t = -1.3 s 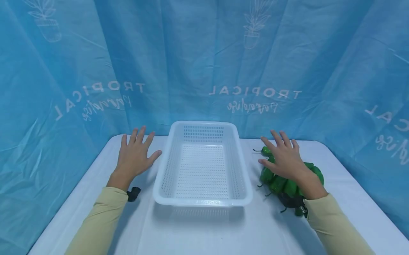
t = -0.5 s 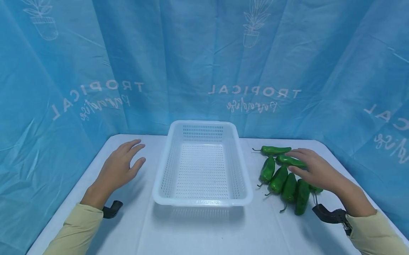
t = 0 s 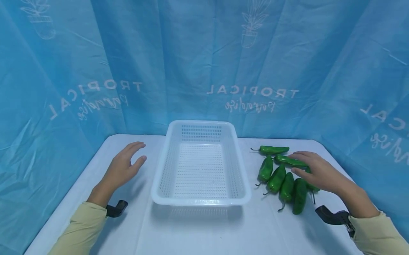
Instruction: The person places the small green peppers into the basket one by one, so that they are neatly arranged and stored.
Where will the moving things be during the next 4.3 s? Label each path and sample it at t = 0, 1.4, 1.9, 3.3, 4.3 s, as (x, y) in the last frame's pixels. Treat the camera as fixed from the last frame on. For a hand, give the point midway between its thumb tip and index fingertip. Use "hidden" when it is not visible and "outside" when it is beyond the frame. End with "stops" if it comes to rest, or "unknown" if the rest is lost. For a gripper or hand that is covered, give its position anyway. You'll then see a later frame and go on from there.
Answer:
left hand: (145, 151) (168, 147) stops

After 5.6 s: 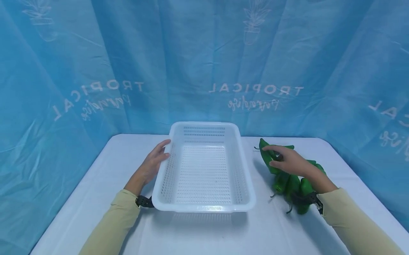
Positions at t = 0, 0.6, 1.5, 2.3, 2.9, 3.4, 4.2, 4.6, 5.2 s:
small green pepper: (268, 156) (279, 153) (277, 159) (274, 153) (263, 142) (251, 133) (238, 125) (231, 125) (224, 125)
right hand: (266, 157) (278, 154) (277, 163) (275, 157) (263, 146) (251, 136) (237, 126) (231, 124) (223, 124)

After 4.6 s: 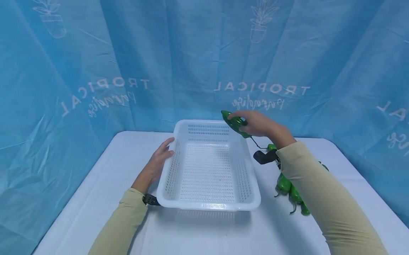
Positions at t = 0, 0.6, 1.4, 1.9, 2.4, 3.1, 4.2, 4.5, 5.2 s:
small green pepper: (236, 124) (229, 124) (217, 126) (212, 135) (206, 141) (207, 155) (206, 161) (206, 164) (208, 171)
right hand: (236, 123) (228, 123) (217, 125) (211, 134) (206, 140) (207, 152) (207, 160) (207, 163) (210, 171)

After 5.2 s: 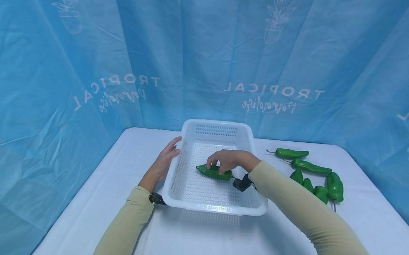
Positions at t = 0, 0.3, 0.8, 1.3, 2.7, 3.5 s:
small green pepper: (215, 172) (215, 176) (214, 183) (214, 190) (216, 198) (216, 198)
right hand: (216, 173) (215, 177) (214, 185) (214, 191) (218, 200) (244, 173)

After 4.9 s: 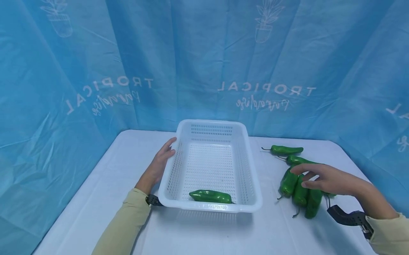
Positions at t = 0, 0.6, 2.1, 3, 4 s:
small green pepper: (288, 182) (288, 182) (282, 177) (283, 177) (297, 163)
right hand: (295, 180) (292, 177) (279, 176) (278, 176) (294, 162)

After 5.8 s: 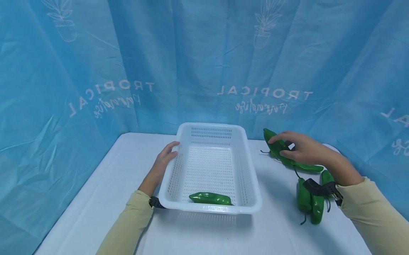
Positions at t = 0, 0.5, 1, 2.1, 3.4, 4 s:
small green pepper: (279, 147) (265, 147) (244, 148) (218, 162) (212, 170) (212, 171)
right hand: (275, 148) (261, 148) (240, 150) (215, 162) (210, 171) (209, 170)

